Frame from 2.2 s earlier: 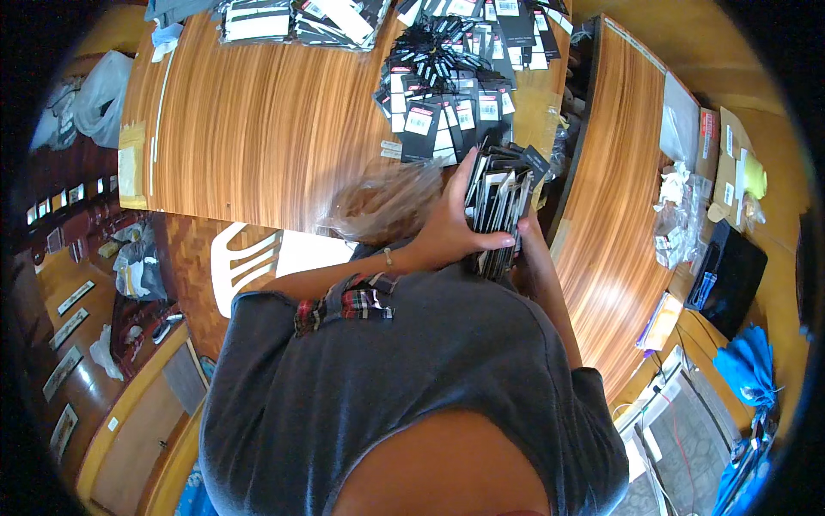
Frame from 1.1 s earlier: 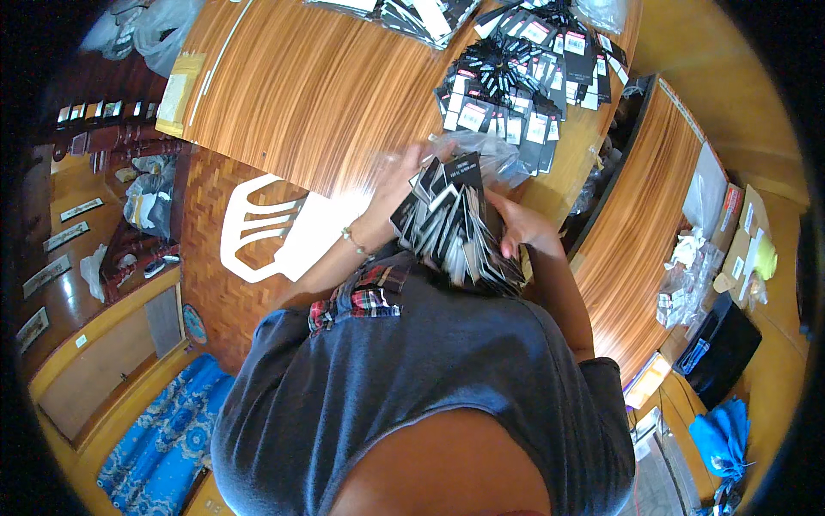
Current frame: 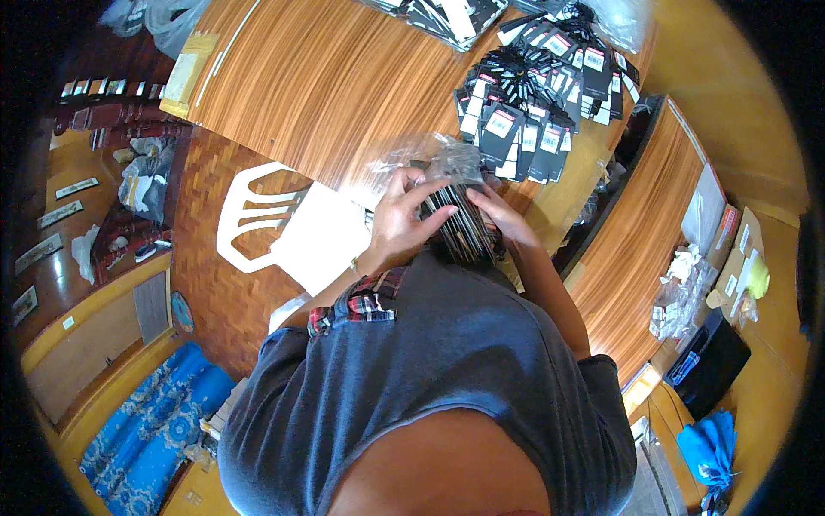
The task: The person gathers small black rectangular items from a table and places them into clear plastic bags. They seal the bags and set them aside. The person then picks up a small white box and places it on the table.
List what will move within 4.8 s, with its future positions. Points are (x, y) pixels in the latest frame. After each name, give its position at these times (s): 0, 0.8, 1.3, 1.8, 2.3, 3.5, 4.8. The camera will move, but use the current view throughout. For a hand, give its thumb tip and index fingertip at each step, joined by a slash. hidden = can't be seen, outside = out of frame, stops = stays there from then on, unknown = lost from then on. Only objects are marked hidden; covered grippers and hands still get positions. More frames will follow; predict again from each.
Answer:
bundle of black hang tags: (462, 217) (471, 228) (465, 208) (455, 201) (420, 140) (375, 74) (388, 151)
clear plastic bag: (425, 164) (446, 162) (447, 172) (439, 176) (420, 123) (391, 78) (408, 139)
left hand: (445, 207)/(445, 183) (480, 204)/(485, 194) (439, 229)/(436, 212) (425, 235)/(419, 191) (388, 146)/(388, 156) (435, 89)/(439, 84) (477, 248)/(494, 231)
right hand: (467, 191)/(458, 181) (483, 216)/(481, 187) (479, 217)/(497, 186) (496, 205)/(496, 187) (469, 148)/(466, 151) (404, 138)/(395, 108) (398, 186)/(403, 142)

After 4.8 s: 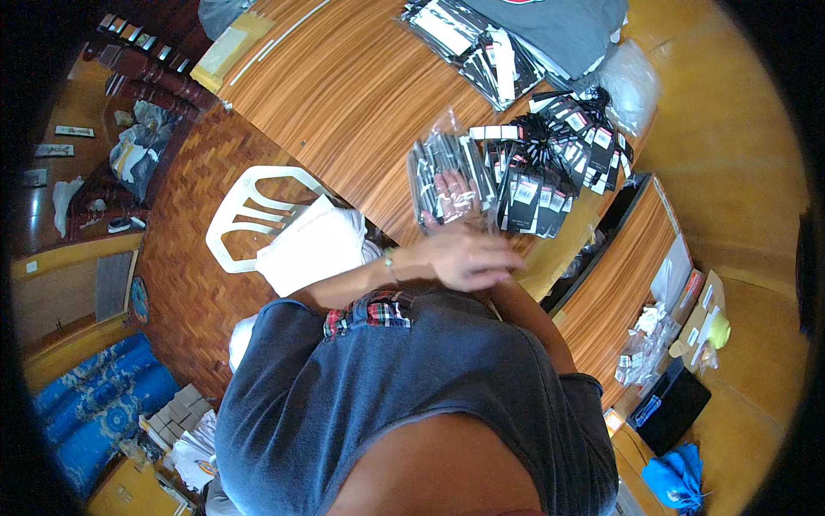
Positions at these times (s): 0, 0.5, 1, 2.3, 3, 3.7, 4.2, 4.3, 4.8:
bundle of black hang tags: (449, 178) (448, 187) (438, 191) (449, 175) stops
clear plastic bag: (450, 174) (448, 196) (438, 177) (447, 170) stops
bundle of black hang tags: (531, 174) (531, 174) (531, 174) (537, 178) (611, 180) (561, 250) (536, 270) (544, 267) (554, 275)
left hand: (496, 277)/(514, 265) (433, 118)/(439, 122) (420, 85)/(415, 81) (537, 145)/(548, 139) (631, 140)/(635, 134) (520, 330)/(534, 326) (523, 334)/(529, 337) (541, 313)/(546, 320) (581, 277)/(590, 278)
right hand: (424, 215)/(438, 177) (415, 228)/(411, 192) (411, 199)/(408, 161) (515, 217)/(514, 211) (561, 239)/(536, 229) (565, 263)/(553, 235) (538, 278)/(526, 256) (544, 283)/(530, 259) (553, 284)/(575, 256)

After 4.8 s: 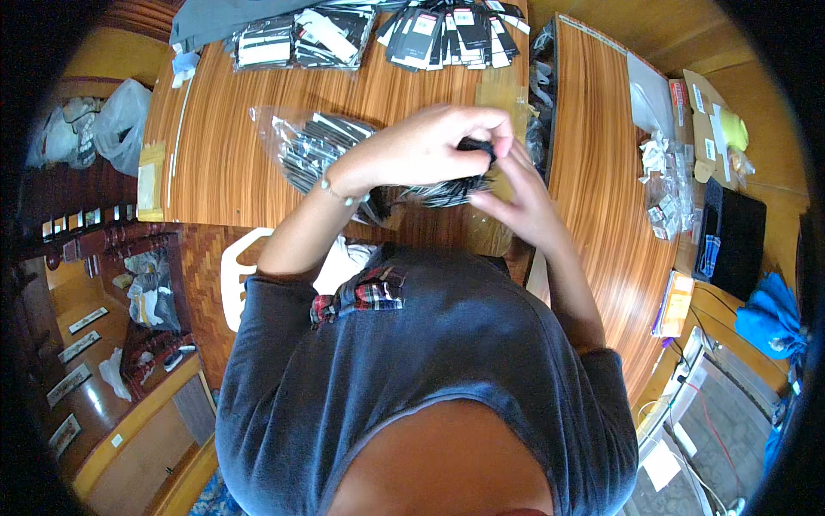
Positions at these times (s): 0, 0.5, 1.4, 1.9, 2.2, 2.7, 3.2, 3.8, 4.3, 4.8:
bundle of black hang tags: (458, 178) (476, 159) (509, 121) (459, 196) (469, 211) (481, 126) (460, 169) (457, 208) (448, 219) (444, 217)
left hand: (482, 161)/(494, 154) (459, 124)/(430, 59) (495, 179)/(465, 108) (457, 130)/(475, 166) (465, 148)/(491, 164) (417, 156)/(469, 183) (415, 140)/(466, 132) (429, 180)/(451, 177) (453, 163)/(472, 164) (466, 186)/(476, 197)
right hand: (472, 187)/(481, 143) (508, 107)/(490, 130) (585, 80)/(548, 88) (507, 148)/(480, 160) (492, 190)/(492, 192) (508, 86)/(499, 88) (456, 226)/(450, 210) (451, 263)/(442, 249) (455, 277)/(438, 264) (437, 276)/(420, 264)

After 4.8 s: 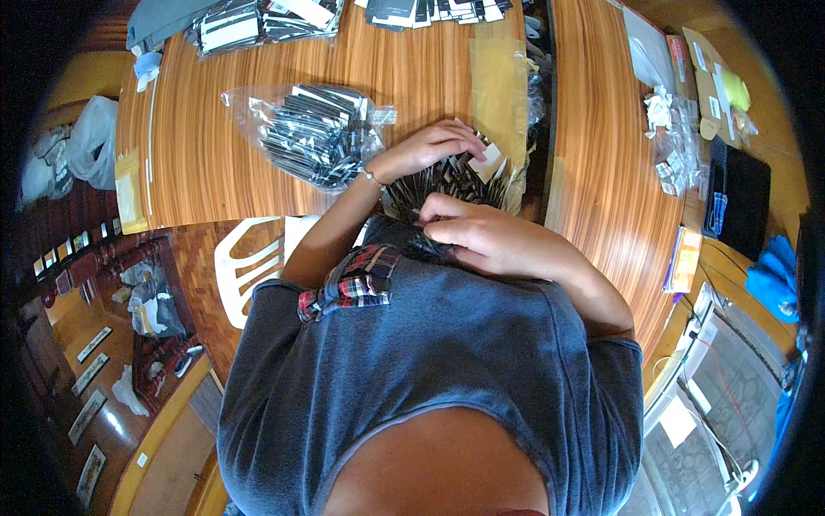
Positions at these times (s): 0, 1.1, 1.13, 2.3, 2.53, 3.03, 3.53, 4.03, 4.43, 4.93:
bundle of black hang tags: (449, 183) (465, 136) (469, 130) (482, 133) (519, 117) (536, 90) (538, 86) (530, 85) (485, 97) (462, 169)
left hand: (470, 147)/(481, 158) (493, 161)/(490, 143) (499, 161)/(495, 142) (500, 241)/(524, 215) (500, 237)/(515, 217) (477, 229)/(492, 227) (543, 112)/(560, 77) (503, 81)/(522, 36) (445, 25)/(461, 39) (450, 145)/(424, 120)
right hand: (453, 251)/(433, 240) (516, 159)/(458, 181) (511, 156)/(447, 179) (487, 140)/(502, 173) (482, 119)/(515, 138) (544, 98)/(506, 73) (561, 106)/(512, 72) (573, 102)/(513, 51) (527, 113)/(480, 100) (468, 179)/(469, 156)

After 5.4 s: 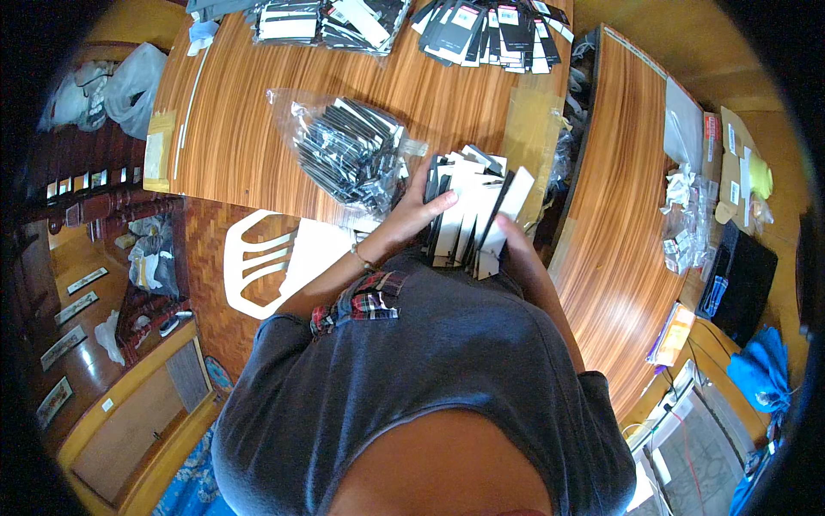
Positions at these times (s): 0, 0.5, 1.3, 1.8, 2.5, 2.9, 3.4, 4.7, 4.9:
bundle of black hang tags: (351, 154) (351, 154) (351, 154) (347, 144) (325, 138) (321, 120) (320, 124) (320, 132) (317, 138)
clear plastic bag: (344, 151) (344, 151) (344, 151) (337, 141) (311, 130) (307, 120) (313, 119) (311, 129) (309, 136)
bundle of black hang tags: (473, 213) (478, 210) (500, 188) (462, 199) (427, 195) (390, 181) (381, 208) (392, 199) (391, 199)
left hand: (458, 195)/(433, 154) (482, 215)/(443, 155) (491, 216)/(464, 116) (351, 182)/(370, 170) (307, 181)/(345, 120) (328, 167)/(353, 107) (329, 158)/(363, 112) (347, 191)/(362, 133) (339, 199)/(357, 145)
right hand: (490, 216)/(479, 202) (499, 228)/(479, 195) (535, 183)/(486, 159) (488, 173)/(454, 166) (458, 156)/(410, 160) (426, 145)/(373, 161) (405, 176)/(366, 197) (408, 163)/(370, 170) (409, 165)/(377, 168)

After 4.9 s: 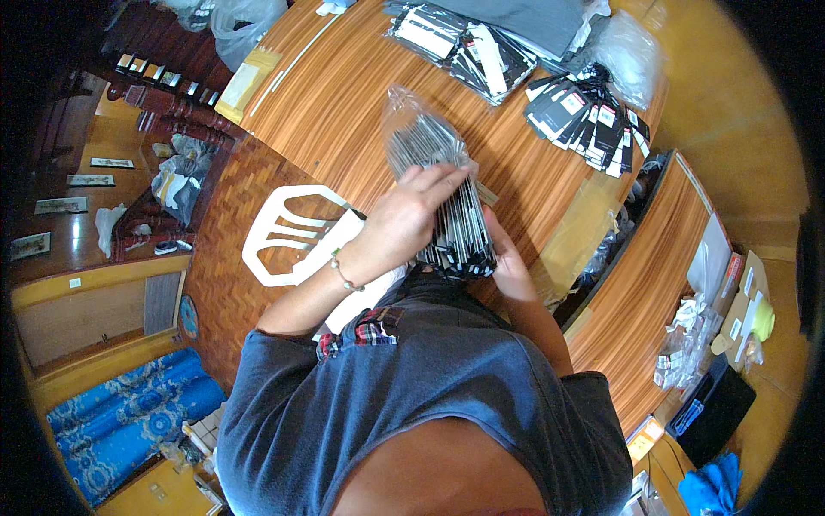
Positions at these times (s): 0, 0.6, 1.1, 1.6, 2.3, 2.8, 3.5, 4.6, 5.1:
bundle of black hang tags: (424, 147) (421, 149) (419, 150) (425, 148) (424, 131) (424, 122) (424, 127) (456, 159) (437, 156)
clear plastic bag: (424, 142) (421, 147) (423, 160) (431, 173) (432, 154) (433, 147) (435, 153) (464, 202) (447, 183)
bundle of black hang tags: (456, 230) (455, 228) (448, 223) (439, 214) (444, 196) (448, 189) (449, 187) (472, 239) (471, 222)
left hand: (426, 207)/(466, 170) (411, 212)/(437, 174) (467, 228)/(468, 219) (473, 287)/(487, 282) (449, 238)/(453, 228) (455, 223)/(456, 218) (472, 233)/(475, 227) (456, 173)/(435, 136) (489, 262)/(507, 238)
right hand: (486, 208)/(456, 198) (475, 211)/(453, 210) (456, 222)/(453, 197) (456, 220)/(454, 187) (462, 194)/(453, 186) (471, 186)/(458, 179) (485, 189)/(457, 185) (502, 247)/(486, 227) (496, 235)/(487, 222)

